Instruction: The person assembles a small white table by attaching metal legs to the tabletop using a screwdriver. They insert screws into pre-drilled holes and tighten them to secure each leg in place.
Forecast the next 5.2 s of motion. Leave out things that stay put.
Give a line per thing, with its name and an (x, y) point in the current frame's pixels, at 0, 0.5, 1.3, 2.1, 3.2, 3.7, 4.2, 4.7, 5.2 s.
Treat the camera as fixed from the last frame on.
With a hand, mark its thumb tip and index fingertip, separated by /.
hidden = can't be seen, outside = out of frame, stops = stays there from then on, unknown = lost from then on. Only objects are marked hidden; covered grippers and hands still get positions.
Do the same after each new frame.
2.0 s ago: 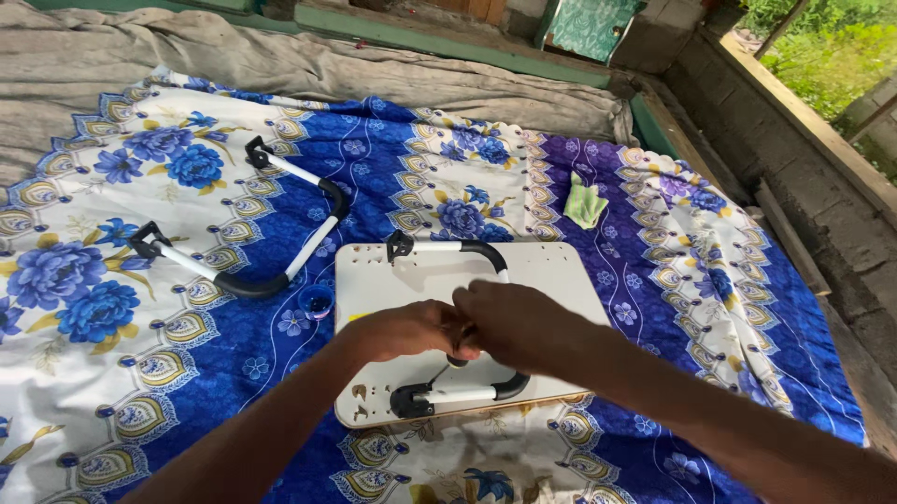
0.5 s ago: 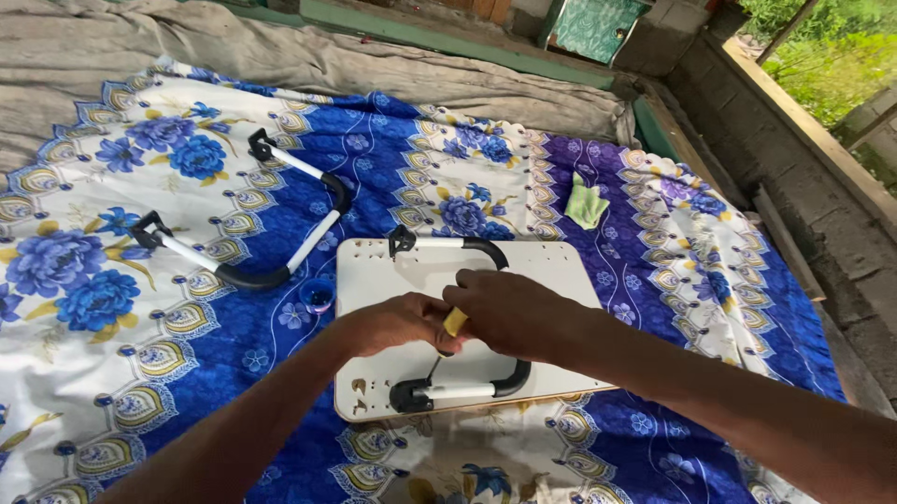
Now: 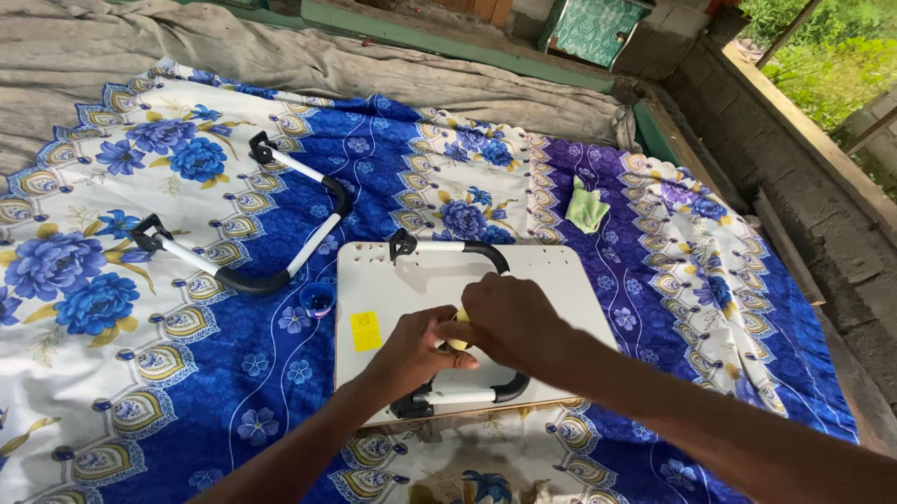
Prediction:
right hand: (438, 334)/(483, 315) (457, 332)/(480, 310) (471, 354)/(489, 320) (466, 361)/(509, 329) (473, 342)/(496, 334) (466, 325)/(485, 318) (449, 320)/(488, 329) (477, 343)/(472, 325) (440, 336)/(480, 334)

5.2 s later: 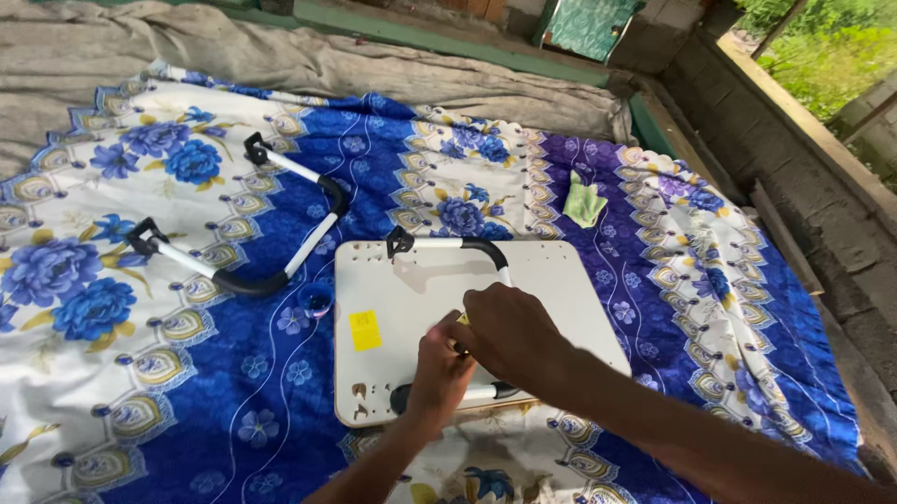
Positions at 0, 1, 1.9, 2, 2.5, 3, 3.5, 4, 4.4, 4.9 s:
yellow and black screwdriver: (458, 336) (449, 333) (455, 319) (455, 316) (454, 326) (458, 338) (464, 342) (450, 334) (450, 322) (447, 326)
left hand: (478, 346)/(473, 344) (486, 350)/(477, 343) (487, 344)/(485, 321) (486, 349)/(483, 334) (475, 355)/(451, 333) (457, 367)/(458, 345) (492, 358)/(469, 326) (471, 354)/(467, 335) (456, 352)/(442, 337) (453, 349)/(460, 336)
right hand: (441, 331)/(480, 329) (463, 342)/(457, 312) (480, 319)/(467, 304) (472, 326)/(470, 304) (450, 331)/(476, 313) (450, 352)/(470, 311) (469, 308)/(483, 302) (467, 350)/(463, 319) (439, 333)/(466, 317) (451, 349)/(454, 310)

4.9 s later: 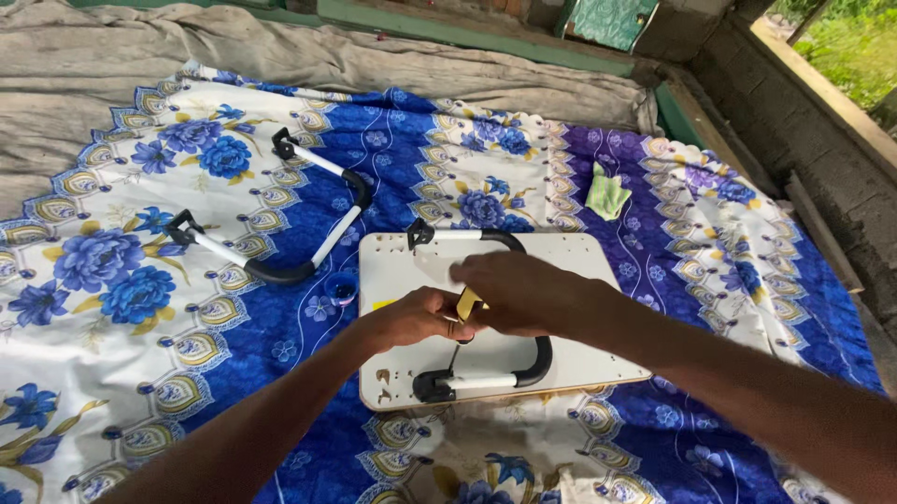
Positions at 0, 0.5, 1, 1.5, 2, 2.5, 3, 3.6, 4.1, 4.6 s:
yellow and black screwdriver: (464, 312) (477, 316) (489, 319) (480, 323) (485, 333) (473, 330) (488, 336) (467, 334) (475, 340) (483, 346)
left hand: (469, 335)/(476, 323) (494, 347)/(483, 339) (495, 340)/(494, 306) (477, 346)/(475, 329) (473, 349)/(479, 332) (490, 363)/(471, 337) (484, 372)/(473, 353) (482, 357)/(473, 342) (465, 366)/(459, 338) (491, 373)/(486, 355)
right hand: (468, 333)/(470, 295) (480, 328)/(494, 306) (473, 293)/(517, 302) (497, 341)/(493, 309) (472, 331)/(504, 331) (490, 351)/(499, 319) (475, 347)/(517, 333) (483, 358)/(489, 325) (436, 326)/(463, 317) (484, 360)/(498, 335)

